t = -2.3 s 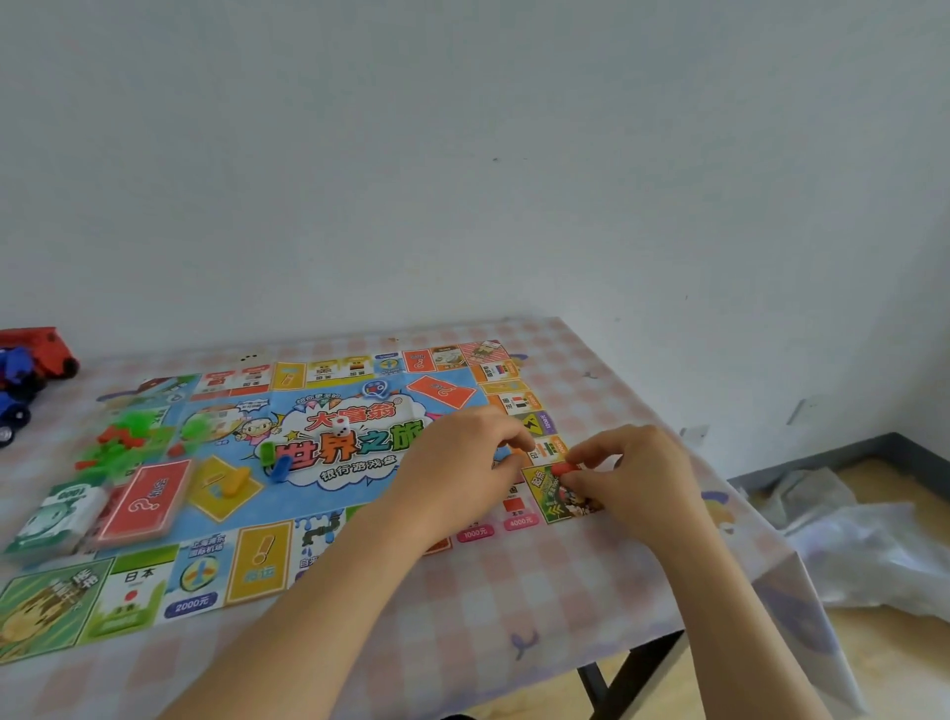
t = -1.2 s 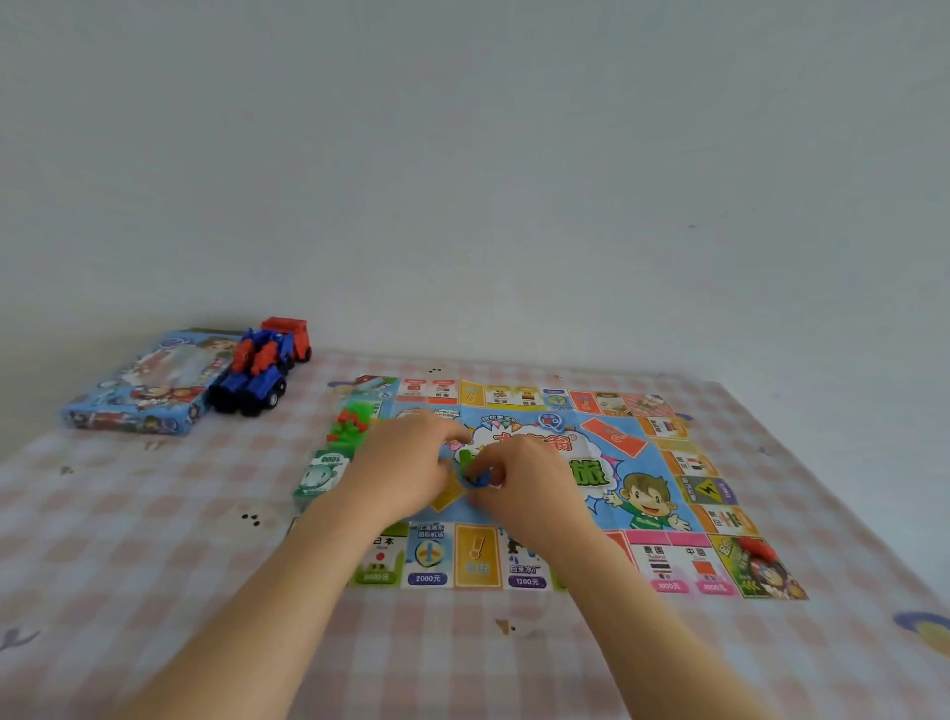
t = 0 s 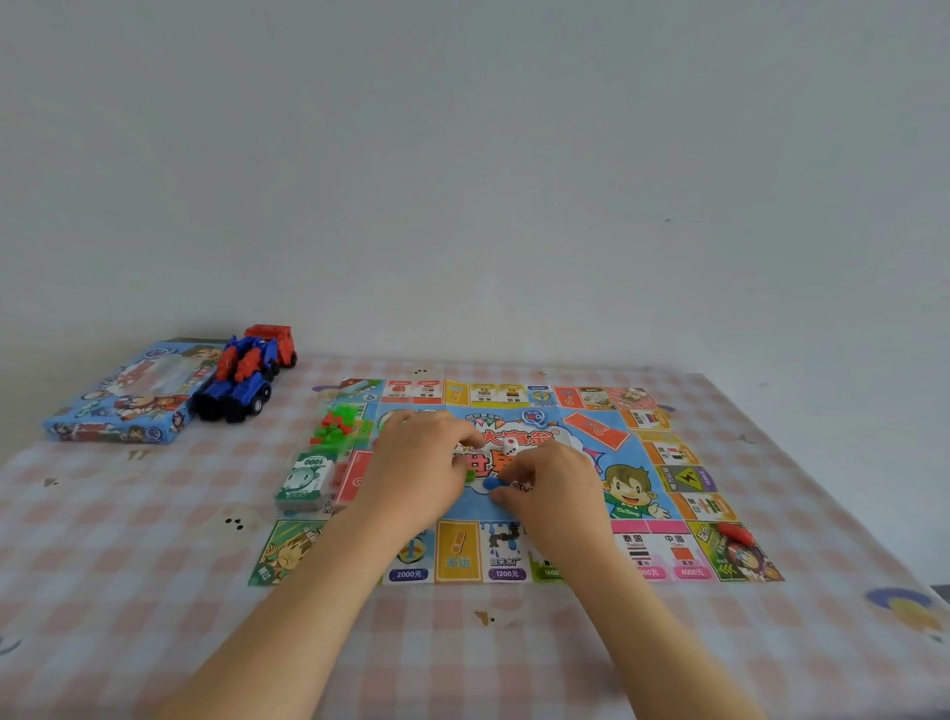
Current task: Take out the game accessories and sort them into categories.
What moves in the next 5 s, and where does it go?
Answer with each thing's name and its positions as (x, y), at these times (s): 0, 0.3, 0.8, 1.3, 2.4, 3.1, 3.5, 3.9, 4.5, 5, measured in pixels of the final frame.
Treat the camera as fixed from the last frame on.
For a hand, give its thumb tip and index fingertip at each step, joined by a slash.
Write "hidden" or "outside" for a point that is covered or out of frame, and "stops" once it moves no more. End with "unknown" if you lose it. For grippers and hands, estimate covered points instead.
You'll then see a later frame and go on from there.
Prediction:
blue game token: (494, 482) (548, 479) (732, 528) (735, 542) stops
green game token: (469, 477) (469, 477) (469, 477) (469, 477) (469, 477) (469, 477) (469, 477) (526, 477) (621, 513) (703, 545)
yellow game token: (437, 480) (437, 480) (437, 480) (437, 480) (437, 480) (437, 480) (434, 478) (508, 492) (633, 515) (670, 506)
left hand: (468, 446)/(488, 430) (515, 443)/(532, 436) (668, 484)/(684, 484) (672, 496)/(688, 494) (652, 486)/(666, 485) (437, 449)/(454, 429) (443, 465)/(452, 449) (466, 458)/(477, 451) (633, 500)/(651, 487) (670, 505)/(679, 490)
right hand: (489, 477)/(496, 461) (555, 472)/(553, 462) (737, 529)/(732, 513) (729, 534)/(741, 499) (713, 518)/(720, 503) (508, 450)/(490, 434) (461, 466)/(450, 465) (518, 474)/(504, 465) (680, 532)/(677, 522) (692, 537)/(695, 526)

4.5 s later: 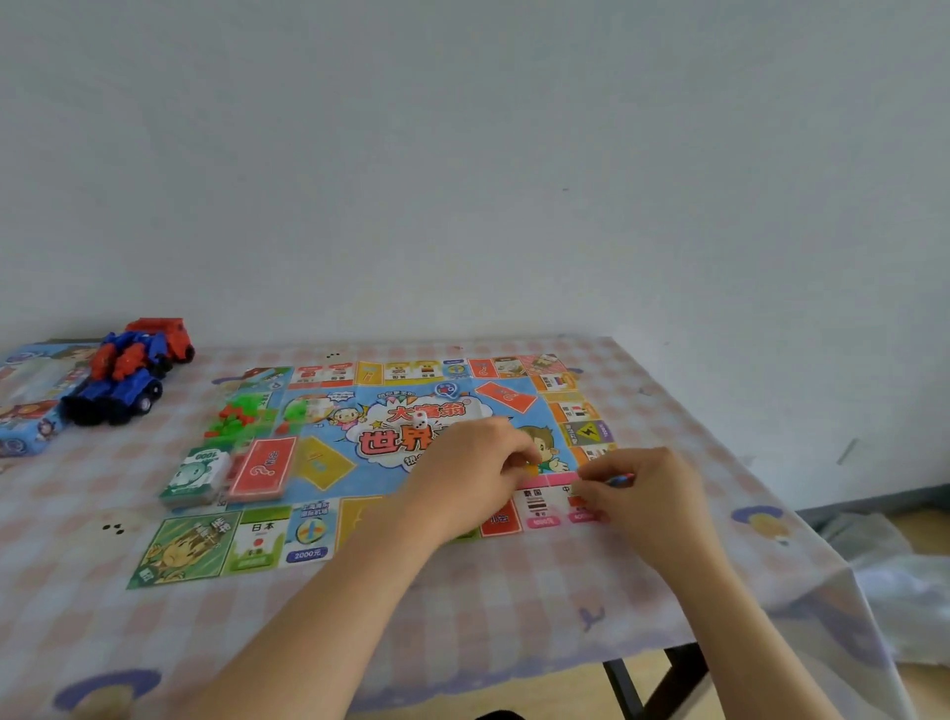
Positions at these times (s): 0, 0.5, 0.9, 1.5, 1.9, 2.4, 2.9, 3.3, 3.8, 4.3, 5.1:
green game token: (522, 470) (596, 490) (613, 488) stops
yellow game token: (530, 469) (565, 458) (567, 465) (585, 489) (607, 500) (613, 495) stops
left hand: (532, 456)/(550, 443) (567, 457)/(577, 442) (564, 457)/(578, 443) (586, 486)/(602, 461) (611, 493)/(619, 482) (601, 482)/(624, 455) (604, 473)/(621, 441) (575, 451)/(594, 423) (417, 404)/(424, 382) (207, 395)/(217, 374) (196, 420)/(217, 400)
right hand: (577, 481)/(575, 472) (587, 483)/(591, 473) (611, 485)/(618, 480) (649, 455)/(651, 464) (655, 463)/(642, 452) (652, 459)/(623, 448) (652, 460)/(620, 447) (641, 447)/(613, 437) (455, 406)/(435, 400) (305, 397)/(286, 395) (234, 461)/(283, 429)

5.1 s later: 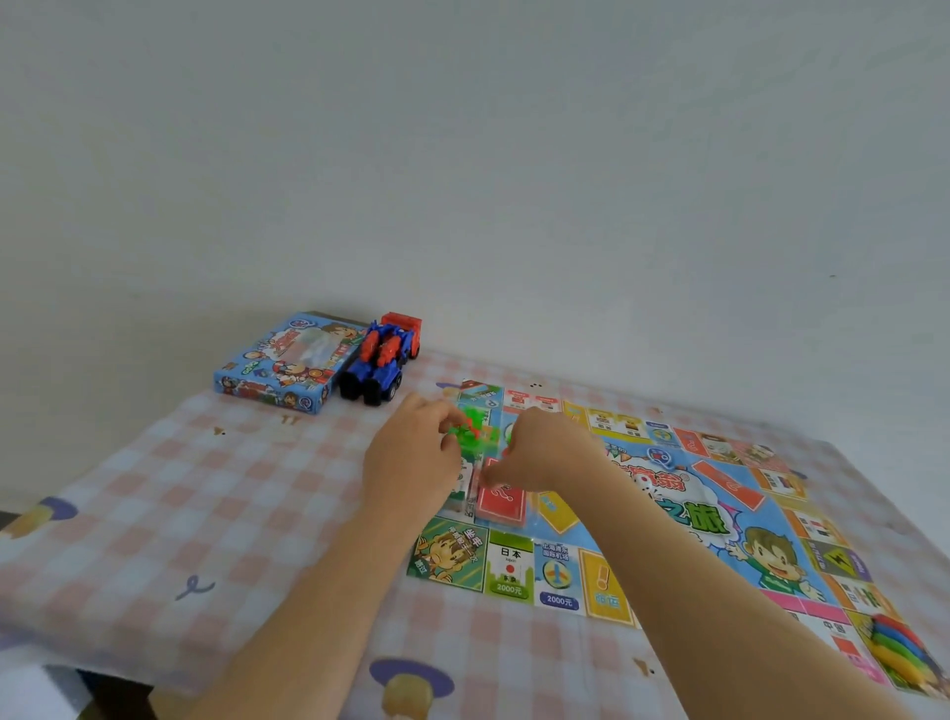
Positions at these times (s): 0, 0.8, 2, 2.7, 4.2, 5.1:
clear plastic tray of game accessories: (481, 460) (488, 468) (489, 467) (490, 468) (490, 468) (506, 461)
stack of red and yellow cards: (502, 494) (519, 494) (517, 491) (515, 497) (514, 491) (529, 496)
left hand: (449, 425)/(468, 412) (451, 441)/(475, 432) (451, 441)/(473, 436) (454, 442)/(473, 437) (453, 442)/(471, 436) (529, 492)/(515, 489)
right hand: (473, 474)/(518, 456) (516, 469)/(520, 466) (519, 468)/(502, 443) (491, 469)/(500, 462) (520, 463)/(511, 448) (526, 466)/(520, 443)

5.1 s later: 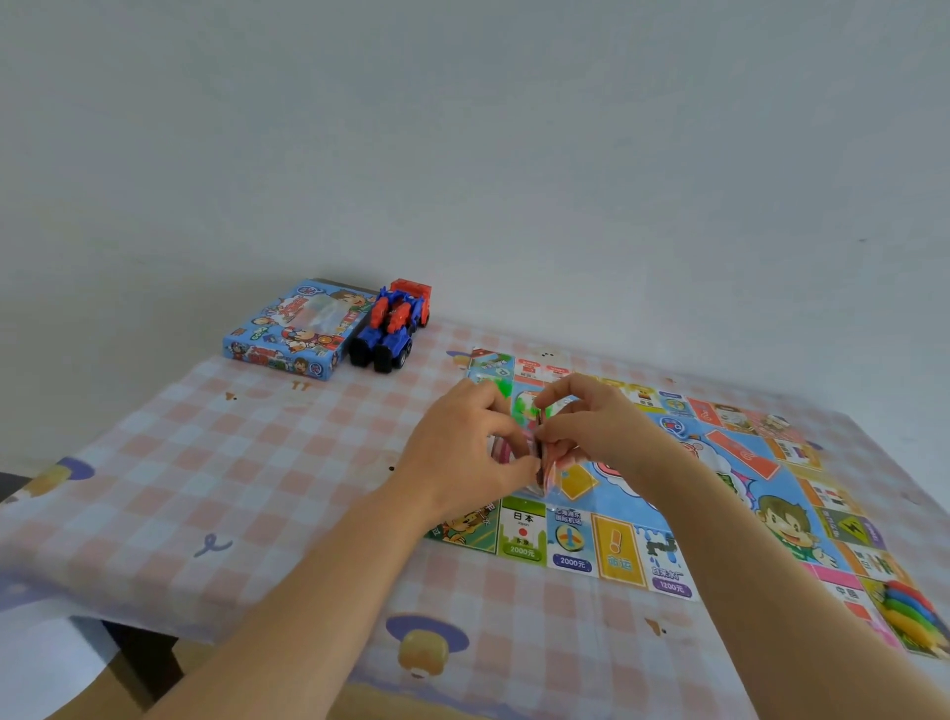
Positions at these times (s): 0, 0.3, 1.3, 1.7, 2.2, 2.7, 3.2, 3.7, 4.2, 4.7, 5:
stack of red and yellow cards: (543, 462) (543, 453) (537, 453) (546, 456) (548, 452) (552, 436) (513, 376) (492, 383) (482, 381) stops
orange and white property card: hidden hidden hidden hidden hidden (525, 454) (525, 454) (525, 454) (526, 453) (525, 474) (522, 477)
left hand: (543, 457)/(529, 454) (529, 451)/(522, 456) (516, 414)/(517, 427) (511, 421)/(516, 422) (510, 421)/(516, 422) (499, 406)/(510, 404) (489, 361)/(501, 385) (489, 383)/(487, 365) (478, 382)/(478, 369) stops
right hand: (540, 432)/(534, 409) (546, 431)/(539, 407) (537, 414)/(532, 415) (528, 428)/(543, 418) (547, 418)/(520, 413) (557, 410)/(543, 379) (538, 384)/(533, 369) (561, 384)/(546, 364) (517, 471)/(527, 423) (531, 452)/(543, 431) (523, 458)/(539, 449)

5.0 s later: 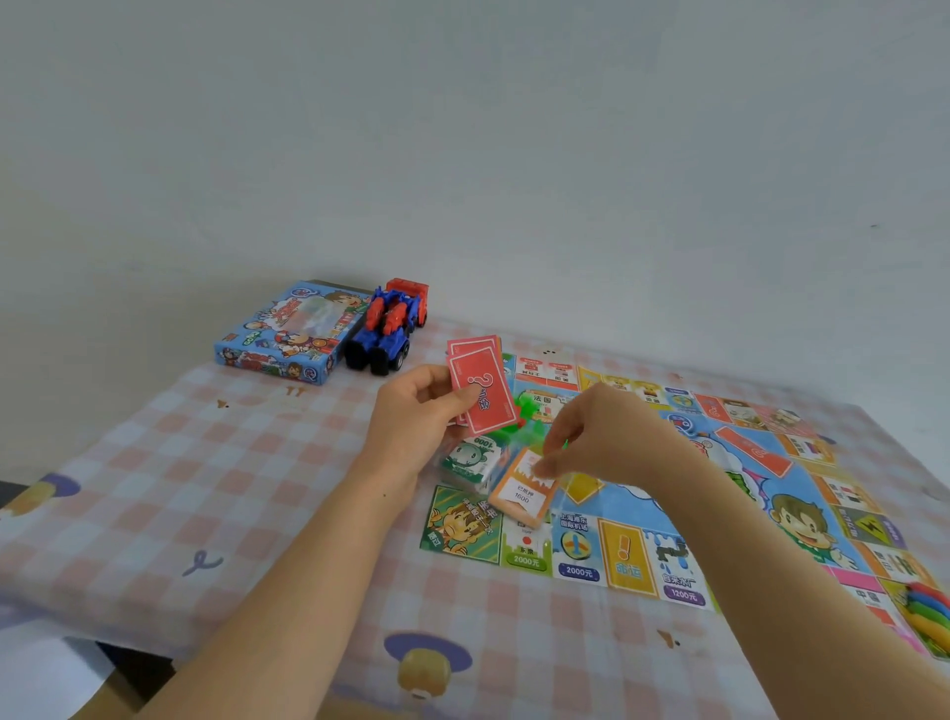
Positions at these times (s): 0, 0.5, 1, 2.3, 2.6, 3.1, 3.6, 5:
stack of red and yellow cards: (482, 386) (485, 389) (485, 389) (458, 352) (466, 361) stops
orange and white property card: (525, 485) (534, 479) (543, 463) (535, 489) hidden hidden hidden (533, 479)
purple and white property card: hidden hidden hidden (549, 427) (538, 468) (536, 466) (535, 470) hidden
left hand: (478, 387)/(477, 374) (481, 391)/(480, 377) (481, 389)/(479, 376) (458, 364)/(472, 351) (466, 375)/(479, 360) (463, 376)/(472, 359) (463, 377)/(468, 363) (464, 377)/(477, 361)
right hand: (526, 464)/(542, 455) (520, 494)/(537, 437) (543, 443)/(548, 430) (556, 431)/(555, 376) (543, 467)/(543, 431) (541, 435)/(559, 425) (555, 433)/(559, 426) (537, 428)/(548, 427)

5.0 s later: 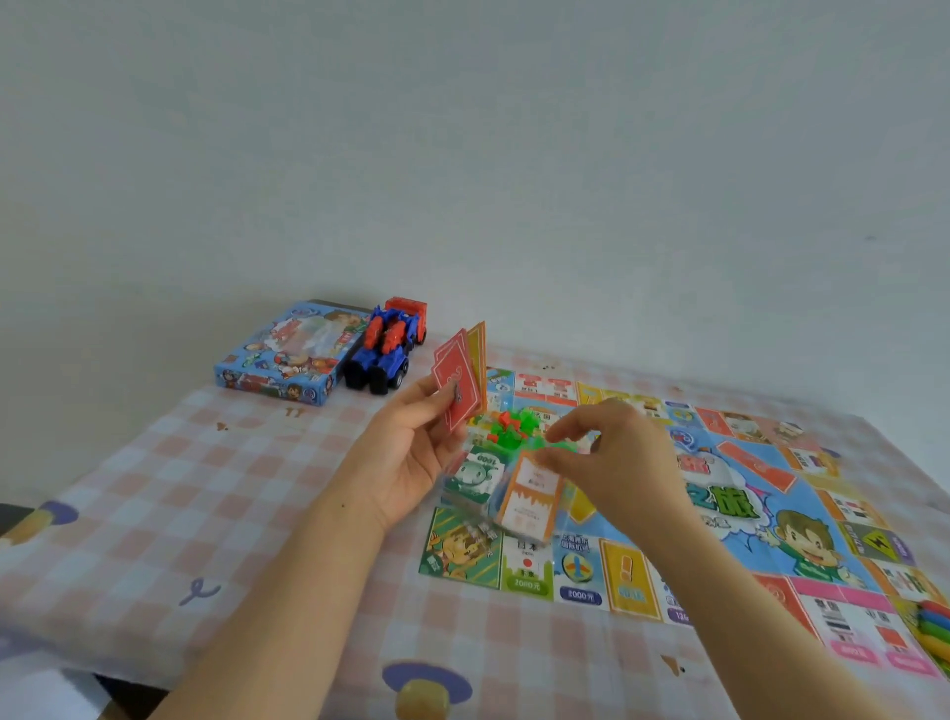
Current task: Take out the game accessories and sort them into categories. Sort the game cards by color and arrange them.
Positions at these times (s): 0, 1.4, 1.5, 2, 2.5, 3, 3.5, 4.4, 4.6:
clear plastic tray of game accessories: (509, 462) (529, 470) (527, 466) (485, 444) (407, 455) (338, 462) (322, 461) stops
stack of red and yellow cards: (460, 377) (647, 496) (651, 499) (638, 467) (585, 448) (550, 437) (562, 418) (621, 423) (625, 431)
orange and white property card: (531, 496) (535, 511) (544, 482) (497, 460) (424, 469) (351, 481) (332, 498) stops
left hand: (460, 394)/(473, 377) (577, 465)/(533, 407) (599, 510)/(533, 418) (537, 480)/(484, 388) (461, 487)/(420, 397) (391, 482)/(349, 402) (542, 364)/(531, 347) (621, 421)/(617, 418) (634, 433)/(621, 414)
right hand: (535, 443)/(546, 442) (655, 475)/(654, 477) (651, 494)/(646, 485) (636, 468)/(629, 453) (579, 446)/(576, 433) (543, 435)/(543, 422) (564, 420)/(554, 406) (646, 415)/(640, 422) (648, 403)/(646, 415)

